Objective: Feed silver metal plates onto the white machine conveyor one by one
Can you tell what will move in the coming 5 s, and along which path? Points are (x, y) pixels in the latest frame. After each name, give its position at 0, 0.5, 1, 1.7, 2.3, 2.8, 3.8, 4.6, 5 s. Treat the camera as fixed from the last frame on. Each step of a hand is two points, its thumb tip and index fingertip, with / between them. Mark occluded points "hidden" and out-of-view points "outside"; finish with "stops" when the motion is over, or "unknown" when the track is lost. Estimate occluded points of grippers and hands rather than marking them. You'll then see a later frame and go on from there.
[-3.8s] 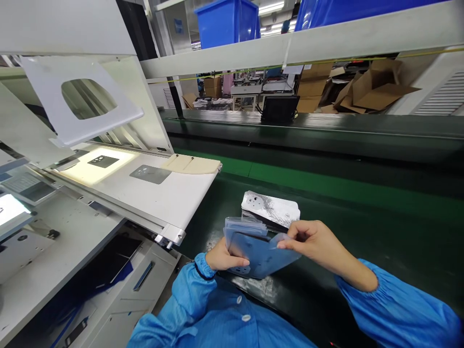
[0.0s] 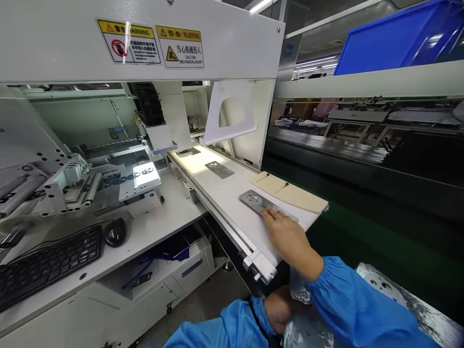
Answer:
small stack of silver metal plates: (304, 314) (303, 307) (303, 300) (323, 318) outside (324, 312) (327, 319) (355, 331) (363, 344)
silver metal plate: (259, 204) (258, 199) (257, 195) (274, 204) stops
silver metal plate: hidden hidden hidden hidden outside (458, 342) (417, 318) (449, 334) (449, 334)
left hand: (323, 319)/(326, 302) (320, 318)/(323, 297) (323, 323)/(325, 297) (329, 329)/(327, 303) outside/(365, 336) (328, 299)/(331, 301) (324, 304)/(338, 311) (341, 313)/(346, 310) (351, 323)/(350, 309)
right hand: (269, 219)/(261, 211) (252, 225)/(259, 211) (251, 220)/(259, 207) (347, 287)/(353, 283) outside/(420, 345) outside (404, 333)/(386, 298) outside outside

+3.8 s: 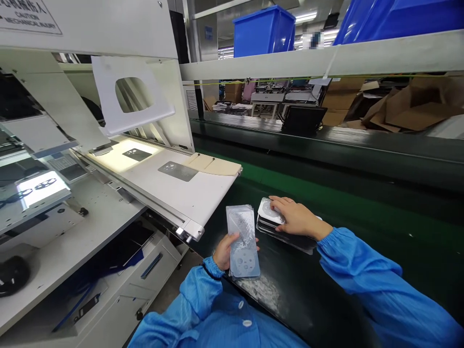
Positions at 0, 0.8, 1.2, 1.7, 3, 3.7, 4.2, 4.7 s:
small stack of silver metal plates: (243, 241) (251, 238) (255, 242) (265, 251) (272, 254) (273, 244) (273, 241) (265, 251)
left hand: (239, 232)/(250, 233) (243, 231)/(251, 229) (247, 234)/(252, 227) (253, 233)/(263, 238) (277, 262)/(270, 241) (239, 250)/(265, 242) (279, 255)/(274, 233) (275, 273)/(281, 235)
right hand: (280, 227)/(273, 212) (275, 226)/(275, 232) (280, 230)/(283, 236) (288, 236)/(290, 240) (293, 233)/(290, 232) (295, 240)/(297, 245) (284, 241)/(300, 224) (282, 236)/(277, 230)

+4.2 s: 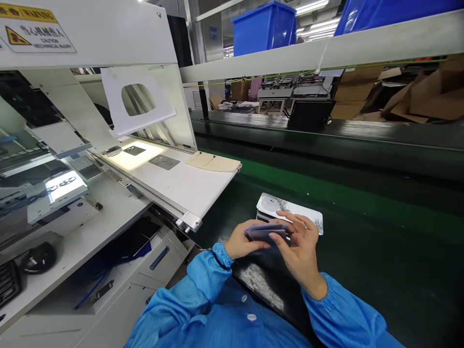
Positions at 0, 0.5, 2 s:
small stack of silver metal plates: (265, 233) (258, 242) (248, 235)
left hand: (270, 246)/(269, 226) (267, 262)/(275, 228) (251, 262)/(264, 233)
right hand: (275, 232)/(291, 216) (273, 228)/(268, 221) (263, 220)/(251, 223)

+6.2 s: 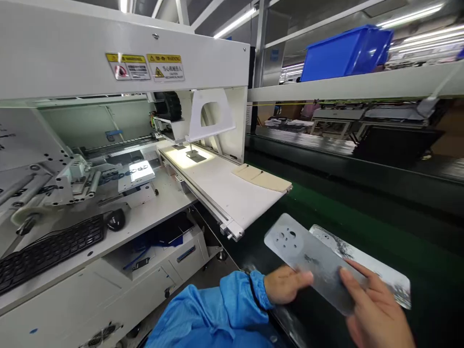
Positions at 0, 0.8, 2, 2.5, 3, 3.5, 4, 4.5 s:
small stack of silver metal plates: (294, 304) (286, 260) hidden (272, 254) (272, 258) (288, 265) (352, 249) (358, 263)
silver metal plate: hidden (303, 226) (231, 181) (232, 180) (219, 175) stops
left hand: (305, 275)/(324, 265) (281, 249)/(287, 245) unknown

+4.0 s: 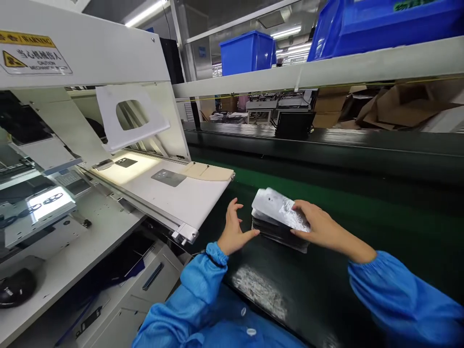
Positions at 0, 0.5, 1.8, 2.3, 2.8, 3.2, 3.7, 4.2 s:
small stack of silver metal plates: (280, 210) (285, 218) hidden hidden hidden hidden hidden hidden
silver metal plate: hidden hidden (275, 216) (232, 195) (184, 172) (191, 180) (189, 177) (182, 173)
left hand: (260, 234)/(245, 207) (271, 238)/(276, 212) unknown

